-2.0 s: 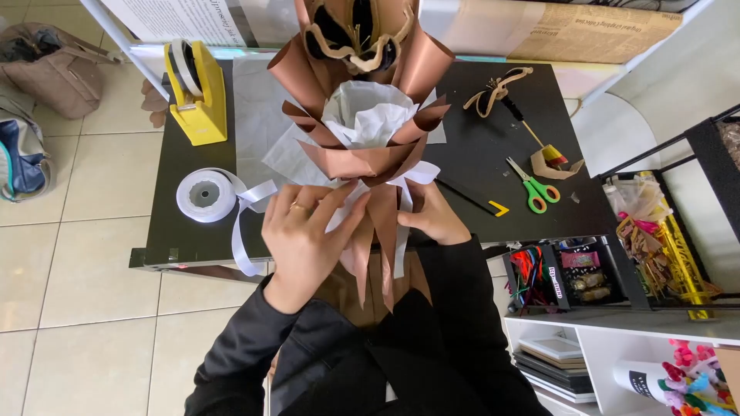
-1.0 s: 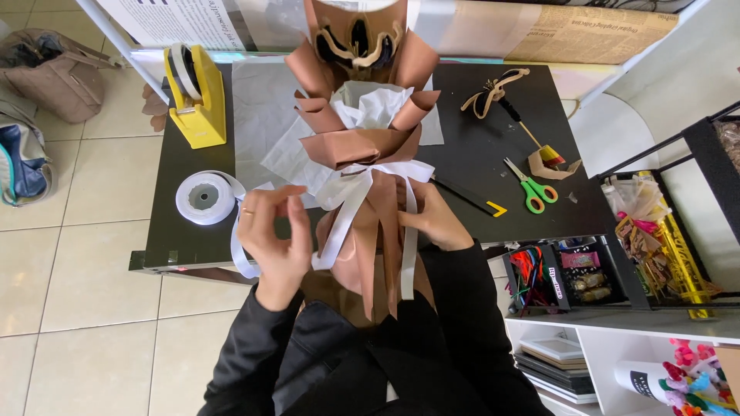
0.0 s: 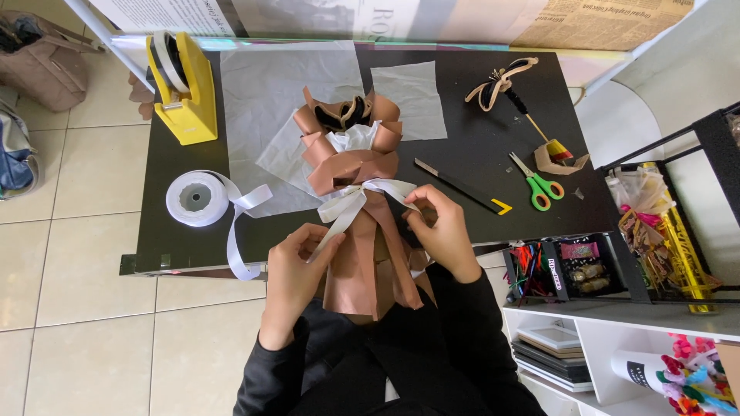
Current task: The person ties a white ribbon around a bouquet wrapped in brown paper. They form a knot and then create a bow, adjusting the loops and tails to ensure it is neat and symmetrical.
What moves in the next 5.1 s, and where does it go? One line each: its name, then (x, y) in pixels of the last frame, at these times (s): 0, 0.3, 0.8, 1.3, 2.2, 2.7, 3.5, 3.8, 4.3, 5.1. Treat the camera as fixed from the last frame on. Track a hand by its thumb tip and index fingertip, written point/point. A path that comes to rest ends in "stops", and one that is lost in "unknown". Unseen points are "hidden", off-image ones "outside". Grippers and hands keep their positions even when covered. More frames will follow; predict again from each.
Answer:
white ribbon bow: (362, 190) (363, 188) (362, 189) (376, 186) (377, 187) (360, 190) (350, 190) stops
left hand: (341, 238)/(334, 239) (345, 253)/(341, 244) (304, 213)/(310, 199) (349, 192)/(354, 201) (346, 193)/(355, 206) (337, 241)/(326, 239) (329, 263)/(329, 262) (323, 264)/(325, 267) (310, 250)/(310, 261) (313, 277)/(311, 283)
right hand: (412, 210)/(408, 200) (410, 207)/(406, 202) (412, 192)/(410, 189) (409, 194)/(412, 187) (440, 179)/(451, 171) (371, 187)/(372, 192) (358, 180)/(366, 189) (359, 185)/(360, 188) (358, 191)/(357, 194) (349, 182)/(366, 189)

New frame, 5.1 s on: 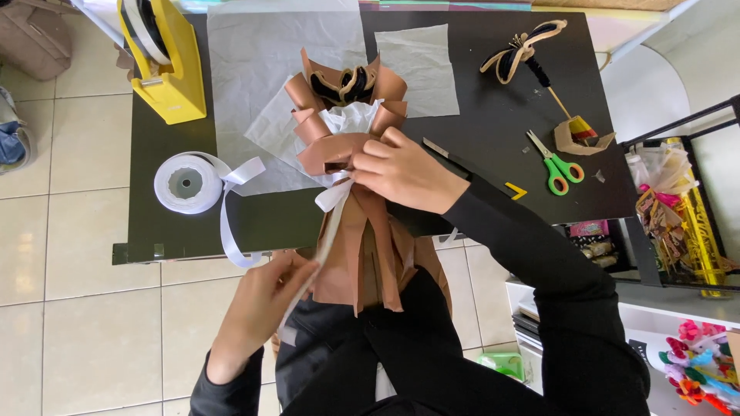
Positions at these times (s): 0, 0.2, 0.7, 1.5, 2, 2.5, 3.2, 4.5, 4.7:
bouquet wrapped in brown paper: (349, 164) (352, 162) (352, 162) (352, 162) (352, 162) (363, 163) (360, 159) (367, 161) (367, 161)
white ribbon bow: (346, 181) (353, 174) (350, 173) (359, 177) (357, 177) (360, 180) (355, 171) (366, 172) (365, 174)
left hand: (314, 271)/(312, 276) (289, 236)/(275, 211) (318, 201)/(312, 183) (329, 193)/(323, 179) (331, 187)/(322, 173) (325, 172)/(302, 184) (307, 172)/(307, 151) (336, 174)/(335, 169) (337, 179)/(335, 171)
right hand: (350, 170)/(369, 177) (420, 131)/(415, 142) (389, 185)/(394, 159) (408, 176)/(403, 175) (399, 181)/(399, 175) (395, 186)/(395, 184) (414, 177)/(405, 172) (420, 180)/(424, 184) (397, 192)/(408, 178)

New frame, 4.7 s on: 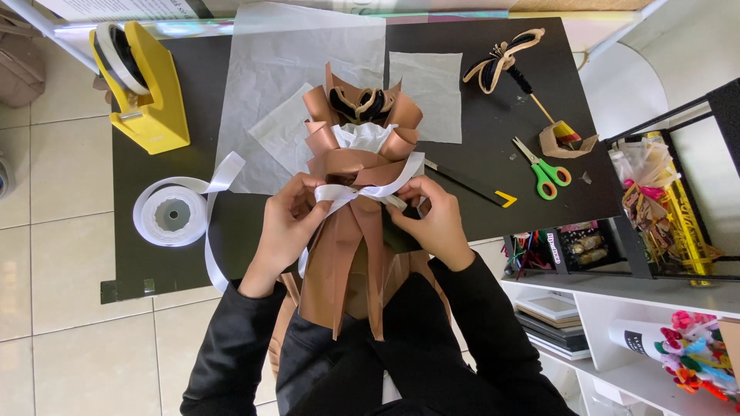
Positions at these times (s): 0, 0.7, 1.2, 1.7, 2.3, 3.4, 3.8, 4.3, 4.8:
left hand: (328, 200)/(326, 192) (327, 197)/(325, 197) (330, 226)/(314, 228) (338, 226)/(338, 238) (344, 221)/(343, 216) (364, 180)/(364, 181) (353, 182)/(358, 183) (348, 190)/(355, 181) (346, 196)/(358, 185)
right hand: (389, 208)/(399, 193) (401, 193)/(398, 201) (410, 184)/(404, 170) (373, 209)/(383, 193) (352, 191)/(361, 198) (385, 216)/(383, 218) (370, 195)/(366, 199) (367, 195)/(364, 197) (359, 196)/(365, 159)

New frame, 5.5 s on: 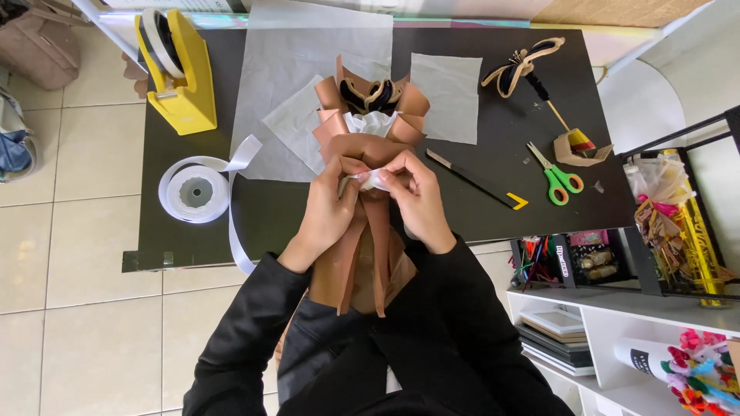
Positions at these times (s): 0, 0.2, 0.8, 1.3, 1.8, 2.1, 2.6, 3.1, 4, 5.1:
left hand: (361, 174)/(362, 174) (361, 173)/(361, 174) (359, 171)/(359, 171) (362, 174)/(359, 174) (358, 188)/(363, 193) (357, 185)/(356, 194) (364, 199)/(365, 205) (353, 194)/(348, 206) (338, 194)/(340, 197) (367, 179)/(372, 176)
right hand: (383, 173)/(384, 175) (387, 165)/(386, 169) (366, 189)/(363, 190) (367, 185)/(376, 168) (368, 180)/(373, 182) (370, 186)/(371, 176) (376, 190)/(367, 184) (381, 172)/(411, 175) (407, 154)/(415, 183) (411, 222)/(405, 222)

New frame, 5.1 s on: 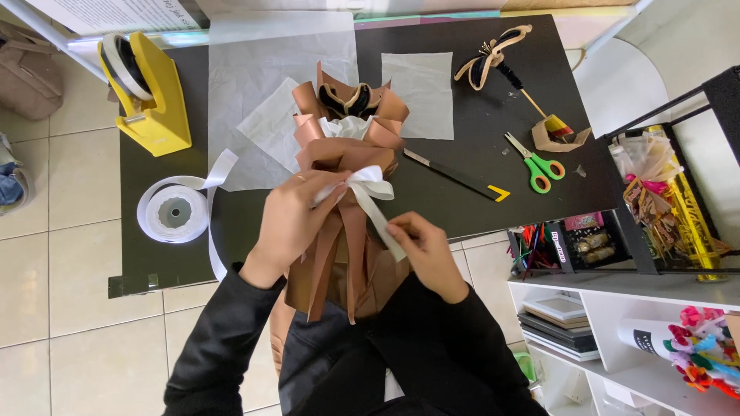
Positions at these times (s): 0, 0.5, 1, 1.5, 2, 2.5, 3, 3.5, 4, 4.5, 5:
bouquet wrapped in brown paper: (348, 170) (349, 160) (325, 171) (315, 167) (309, 168) (318, 181) (335, 174) (340, 185) (336, 180) (331, 176) (327, 182)
white ribbon bow: (354, 181) (348, 176) (341, 212) (331, 201) (321, 203) (335, 203) (345, 210) (342, 238) (337, 234) (343, 211) (334, 230)
left hand: (341, 186)/(345, 183) (356, 218)/(308, 175) (345, 225)/(313, 183) (339, 208)/(310, 173) (336, 201)/(311, 176) (342, 203)/(318, 180) (353, 220)/(326, 181) (359, 238)/(338, 191) (364, 228)/(336, 196) (360, 227)/(327, 189) (365, 234)/(344, 199)
right hand: (391, 225)/(386, 225) (347, 212)/(358, 186) (353, 235)/(361, 209) (356, 243)/(392, 174) (377, 231)/(376, 230) (416, 224)/(418, 216) (433, 206)/(430, 194) (356, 228)/(357, 235) (353, 219)/(353, 221) (355, 207)/(364, 216) (344, 220)/(344, 222)

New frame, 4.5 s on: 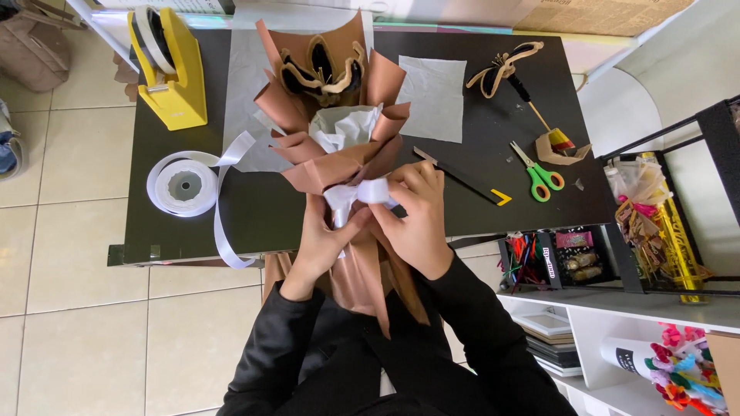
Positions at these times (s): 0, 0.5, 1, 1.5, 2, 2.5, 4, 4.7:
bouquet wrapped in brown paper: (345, 162) (340, 167) (330, 164) (325, 179) stops
white ribbon bow: (357, 193) (346, 210) (346, 190) (335, 191) (331, 189) (332, 188) (333, 187) (340, 190)
left hand: (368, 214)/(339, 175) (372, 221)/(354, 186) (361, 199)/(333, 172) (320, 213)/(291, 218) (286, 235)/(276, 190) (300, 190)/(304, 167) (295, 204)/(298, 191) (313, 200)/(315, 188)
right hand: (369, 189)/(378, 198) (358, 200)/(358, 202) (381, 183)/(379, 181) (383, 199)/(381, 192) (396, 192)/(393, 195) (371, 181)/(370, 177) (341, 186)/(350, 190) (365, 196)/(369, 193)

